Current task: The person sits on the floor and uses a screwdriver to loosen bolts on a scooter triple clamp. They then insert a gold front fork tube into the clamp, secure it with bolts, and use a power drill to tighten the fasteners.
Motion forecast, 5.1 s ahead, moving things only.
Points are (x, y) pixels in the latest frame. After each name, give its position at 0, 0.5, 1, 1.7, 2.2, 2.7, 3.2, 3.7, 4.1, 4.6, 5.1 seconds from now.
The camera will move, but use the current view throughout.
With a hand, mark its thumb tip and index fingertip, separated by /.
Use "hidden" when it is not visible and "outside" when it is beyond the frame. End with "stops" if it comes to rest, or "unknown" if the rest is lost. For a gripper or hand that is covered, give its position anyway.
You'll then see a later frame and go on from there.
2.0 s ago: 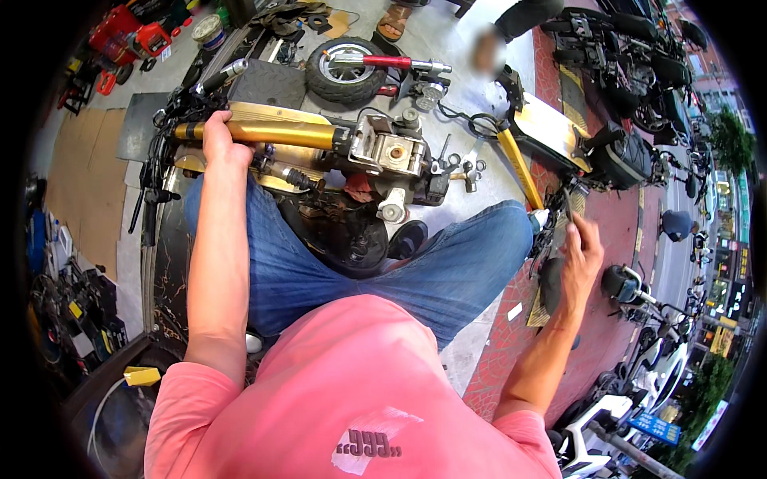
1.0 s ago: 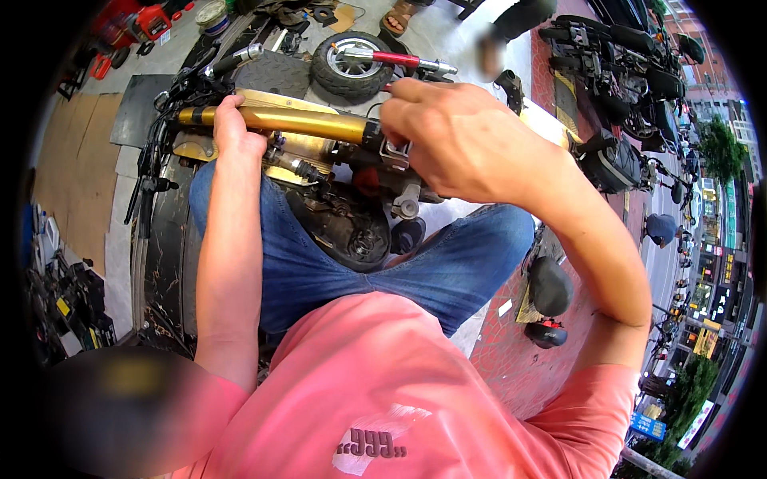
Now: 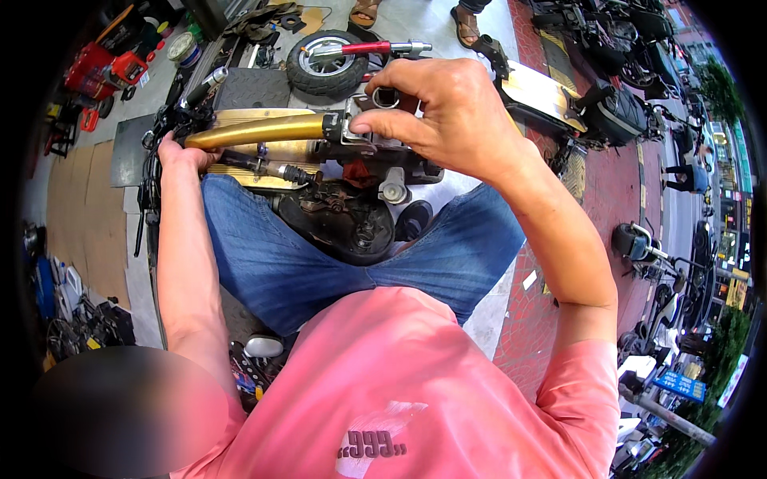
gold scooter stem tube with handlebar: (258, 131) (245, 134) (243, 128) (235, 121) (239, 119) (241, 122) stops
metal hex bit socket: (383, 99) (373, 87) (372, 91) (384, 86) (383, 84) (382, 96) (392, 96) (382, 98) stops
left hand: (174, 133)/(200, 126) (160, 137)/(181, 136) (155, 135)/(175, 131) (150, 126)/(173, 121) (151, 127)/(173, 122) (152, 128)/(172, 123) (152, 128)/(172, 124) (154, 127)/(174, 123) (159, 123)/(173, 122) stops
right hand: (364, 124)/(382, 94) (371, 111)/(372, 82) (364, 110)/(358, 85) (331, 117)/(324, 98) (334, 112)/(316, 70) (330, 107)/(329, 87) (364, 67)/(345, 62) (405, 67)/(393, 23) (438, 69)/(410, 13) (384, 119)/(369, 78) (372, 120)/(375, 88)

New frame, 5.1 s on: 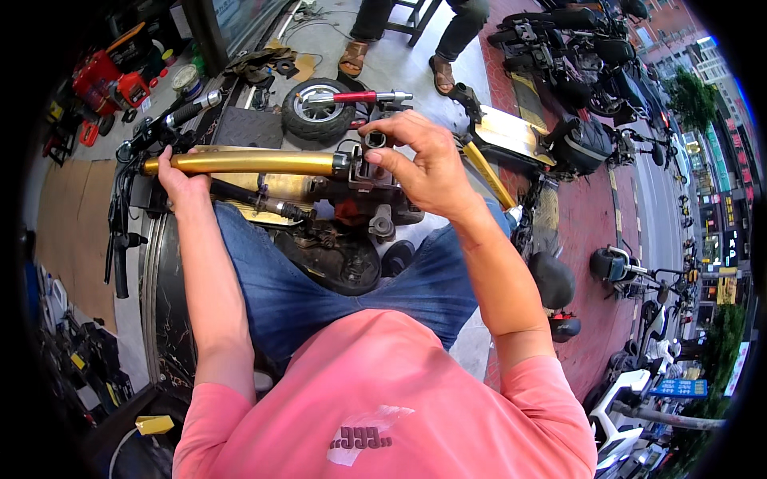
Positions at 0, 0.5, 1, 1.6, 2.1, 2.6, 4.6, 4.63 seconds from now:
gold scooter stem tube with handlebar: (244, 162) (238, 163) (233, 162) (241, 162) (247, 160) (249, 159) (227, 163) (228, 163)
metal hex bit socket: (375, 141) (345, 141) (334, 138) (380, 140) (389, 140) (400, 139) (327, 135) (323, 134)
right hand: (370, 157)/(372, 131) (366, 152)/(371, 123) (357, 151)/(385, 125) (359, 152)/(379, 129) (362, 156)/(385, 129) (375, 151)/(388, 125) (325, 143)/(339, 151) (324, 139)/(339, 146)

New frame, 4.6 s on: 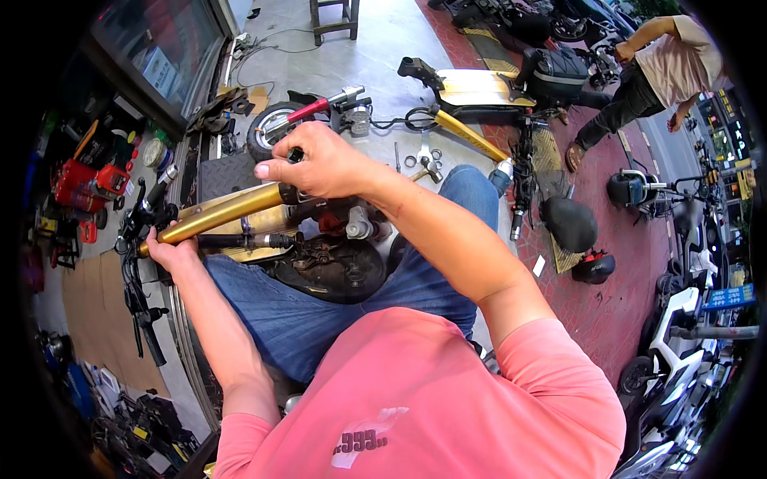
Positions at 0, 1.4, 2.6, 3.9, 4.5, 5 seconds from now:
gold scooter stem tube with handlebar: (213, 216) (179, 235) (233, 213) (241, 209) stops
metal hex bit socket: (295, 156) hidden (301, 172) (401, 148) (404, 154) (397, 159)
cordless power drill: (500, 177) (474, 188) (592, 189) (300, 113) (308, 108) (318, 108)
left hand: (151, 227)/(161, 225) (150, 229)/(164, 229) (173, 221)/(182, 217) (171, 222)/(179, 220) stops
right hand: (259, 176)/(281, 175) (449, 207)/(480, 203) (564, 196)/(579, 181) (367, 112)/(350, 87) (378, 124)/(336, 86) (382, 124)/(344, 79)

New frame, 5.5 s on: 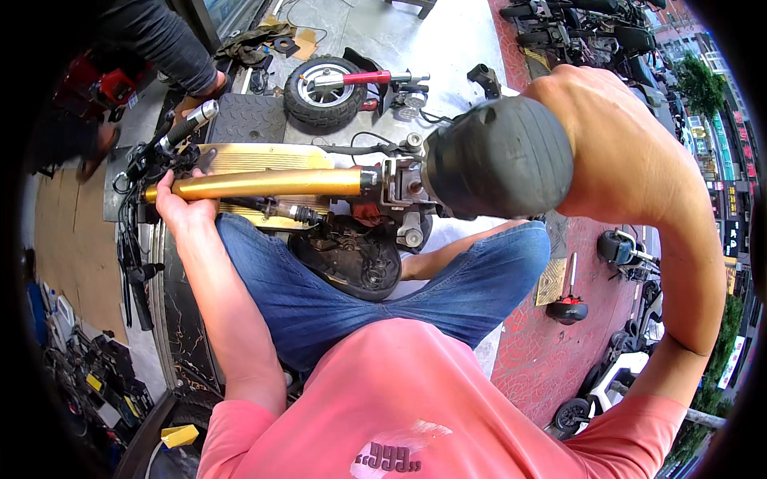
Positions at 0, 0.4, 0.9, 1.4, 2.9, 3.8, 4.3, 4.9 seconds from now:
gold scooter stem tube with handlebar: (260, 183) (262, 194) (259, 199) (262, 205) (266, 181) (255, 175) (260, 176) (236, 190)
metal hex bit socket: (418, 187) (428, 195) (420, 200) (447, 197) (430, 183) (413, 174) (420, 158) (427, 143)
cordless power drill: (497, 159) (510, 187) (510, 198) (506, 180) (516, 147) (477, 115) (466, 106) (478, 155)
left hand: (169, 174)/(180, 172) (167, 180)/(181, 178) (165, 183)/(184, 182) (167, 187)/(183, 184) (171, 174)/(185, 173) (170, 175)/(184, 171) (164, 184)/(183, 164) (396, 169)/(386, 138)
right hand: (542, 172)/(546, 145) (544, 175)/(537, 140) (545, 172)/(539, 142) (527, 176)/(548, 132) (541, 163)/(540, 125) (543, 168)/(550, 149) (523, 143)/(525, 108) (514, 148)/(537, 113)

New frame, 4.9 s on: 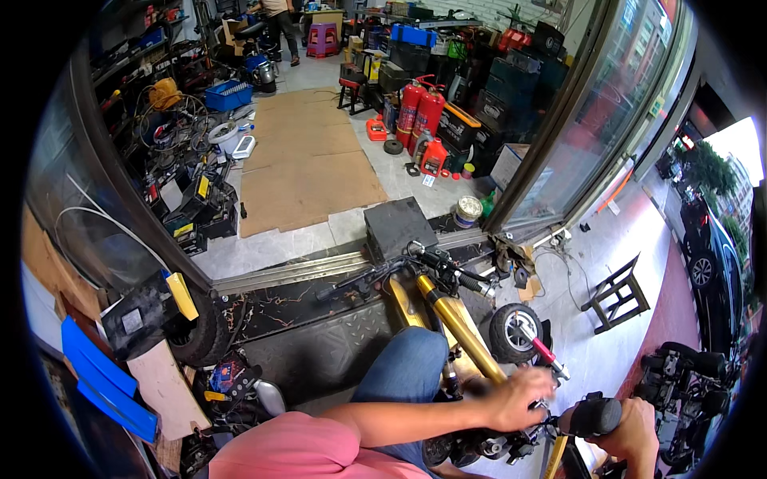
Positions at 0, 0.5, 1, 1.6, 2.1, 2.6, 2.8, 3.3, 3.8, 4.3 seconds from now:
metal hex bit socket: (545, 414) (543, 412) (540, 409) hidden hidden (549, 416) (549, 416) (550, 416) (550, 416) (571, 412)
cordless power drill: (590, 417) (577, 411) (663, 402) outside outside outside stops
left hand: (535, 410)/(545, 394) (540, 423)/(538, 420) (537, 421)/(539, 415) (565, 408)/(542, 421) (566, 405)/(547, 415) (530, 379)/(514, 377) (534, 382)/(518, 379) (526, 388)/(524, 379) (523, 383)/(511, 379) (524, 382)/(508, 379)
right hand: (587, 438)/(610, 428) (589, 432)/(599, 419) (635, 426)/(643, 421) outside outside outside outside/(616, 476) (556, 381)/(543, 392) (559, 397)/(545, 404) (573, 397)/(568, 399)

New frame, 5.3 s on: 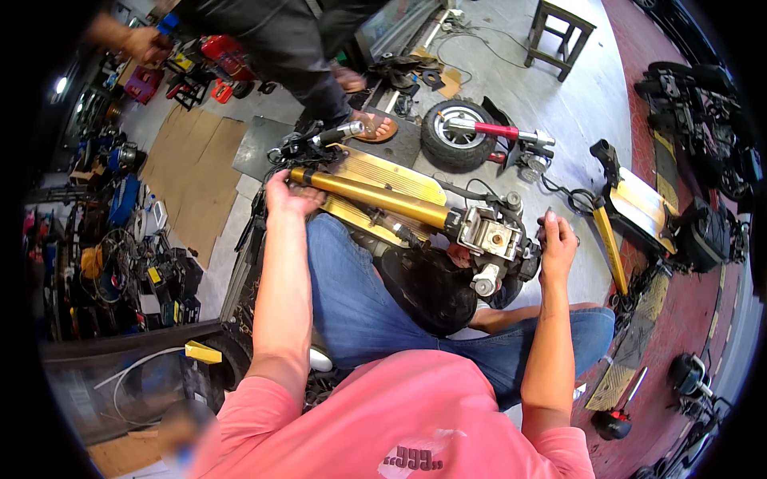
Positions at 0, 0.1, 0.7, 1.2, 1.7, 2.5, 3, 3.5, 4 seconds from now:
gold scooter stem tube with handlebar: (372, 196) (374, 196) (350, 173) (335, 138) (413, 128) (345, 145) (393, 198) (413, 207) (328, 185)
left hand: (286, 170)/(303, 174) (293, 167)/(313, 171) (264, 154)/(282, 149) (160, 86)/(184, 74) unknown
right hand: (548, 214)/(539, 226) (545, 215)/(539, 226) (532, 226)/(534, 231) (529, 217)/(529, 230) (521, 225)/(517, 227) (527, 248)/(526, 244) (513, 265)/(529, 230) (507, 269)/(525, 229) (500, 265)/(522, 219)

